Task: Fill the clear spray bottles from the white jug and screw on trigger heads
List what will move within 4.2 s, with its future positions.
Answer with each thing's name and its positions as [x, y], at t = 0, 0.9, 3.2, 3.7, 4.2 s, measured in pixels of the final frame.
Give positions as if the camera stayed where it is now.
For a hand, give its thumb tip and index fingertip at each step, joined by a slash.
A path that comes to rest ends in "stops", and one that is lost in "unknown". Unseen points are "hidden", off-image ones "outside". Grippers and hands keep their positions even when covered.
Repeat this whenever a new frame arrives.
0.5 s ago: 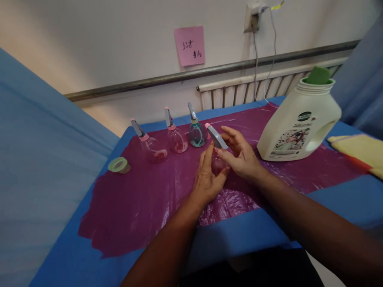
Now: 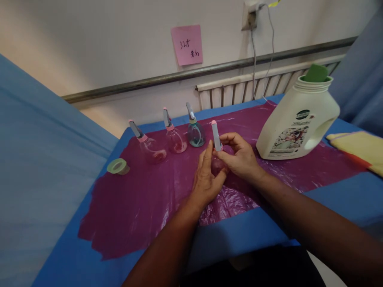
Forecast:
right hand: [214, 151]/[217, 140] [218, 151]/[220, 131] unknown

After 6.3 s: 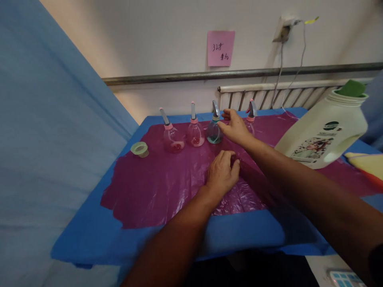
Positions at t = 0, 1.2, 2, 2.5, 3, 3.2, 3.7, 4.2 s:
clear teal spray bottle: [214, 132] [233, 156] stops
gray and green trigger head: [216, 110] [241, 134] [238, 135] [239, 134] [239, 134] stops
left hand: [236, 162]/[237, 157] [238, 159]/[232, 145] [239, 159]/[233, 144] [238, 160]/[225, 141] stops
right hand: [217, 124]/[219, 111] [231, 148]/[237, 133] [234, 147]/[241, 128] [233, 147]/[242, 128] [234, 148]/[241, 127] [237, 149]/[242, 125] [236, 149]/[243, 125] [236, 148]/[241, 129]

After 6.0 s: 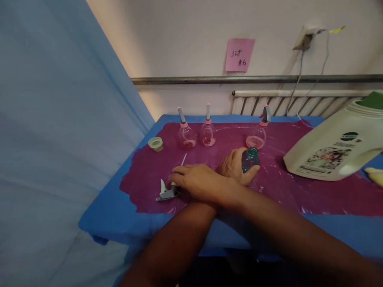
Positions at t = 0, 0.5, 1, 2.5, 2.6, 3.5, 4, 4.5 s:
clear teal spray bottle: [250, 160] [247, 159] [255, 173] [244, 160] [245, 157] [247, 159] stops
white jug with green spout: [337, 145] [337, 145] hidden [361, 151] [332, 154] [331, 148] [341, 146] [345, 145]
left hand: [256, 168]/[248, 151] [251, 169]/[245, 147] [255, 185]/[256, 161] [247, 172]/[240, 147] [248, 170]/[240, 145] [249, 171]/[242, 145] stops
right hand: [179, 184]/[172, 186] [295, 171]/[296, 158] unknown

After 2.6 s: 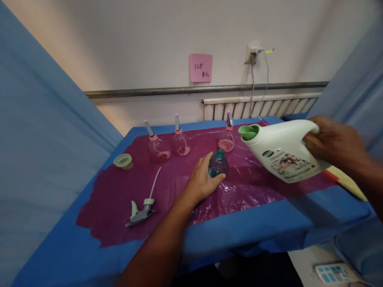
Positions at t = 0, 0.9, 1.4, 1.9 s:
white jug with green spout: [284, 150] [281, 145] [286, 143] [288, 142]
right hand: [305, 135]/[302, 130] [289, 126]/[285, 122] [293, 122]/[290, 118] [295, 120]/[292, 120]

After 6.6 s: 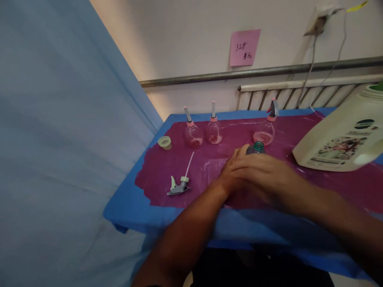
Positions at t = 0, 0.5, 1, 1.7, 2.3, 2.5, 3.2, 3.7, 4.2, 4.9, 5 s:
gray and green trigger head: [179, 187] [174, 188] [246, 104] [265, 115] [261, 131] stops
right hand: [240, 182]/[226, 183] [178, 185]/[183, 190] [240, 124]/[233, 109] [254, 132]/[259, 123] [261, 141]/[256, 135] [259, 144]/[253, 135] [248, 146]/[258, 132] [258, 144]/[264, 122] [250, 146]/[263, 124] stops

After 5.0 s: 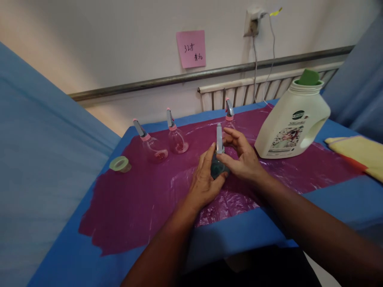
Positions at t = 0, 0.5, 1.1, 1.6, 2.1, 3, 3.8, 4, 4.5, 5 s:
clear teal spray bottle: [219, 166] [220, 166] [220, 165] [220, 164] [222, 165] [210, 137] [205, 142] stops
gray and green trigger head: [220, 140] [219, 140] [220, 140] [220, 140] [222, 141] [208, 115] [205, 117] stops
clear pink spray bottle: [177, 139] [177, 139] [177, 139] [177, 139] [177, 139] [177, 139] [180, 143] [181, 143] [224, 164] [219, 163]
left hand: [224, 173]/[214, 143] [224, 173]/[214, 143] [224, 173]/[216, 143] [226, 173]/[210, 142] [231, 177]/[215, 147] [212, 166]/[210, 152] [215, 169]/[215, 161] [215, 167]/[216, 162] [231, 169]/[219, 149] [225, 169]/[217, 154]
right hand: [217, 155]/[221, 129] [217, 156]/[222, 128] [219, 155]/[223, 129] [218, 156]/[224, 132] [219, 156]/[227, 137] [207, 125]/[208, 110] [173, 134]/[177, 116] [174, 131]/[174, 119] [213, 154]/[222, 135] [210, 157]/[216, 139]

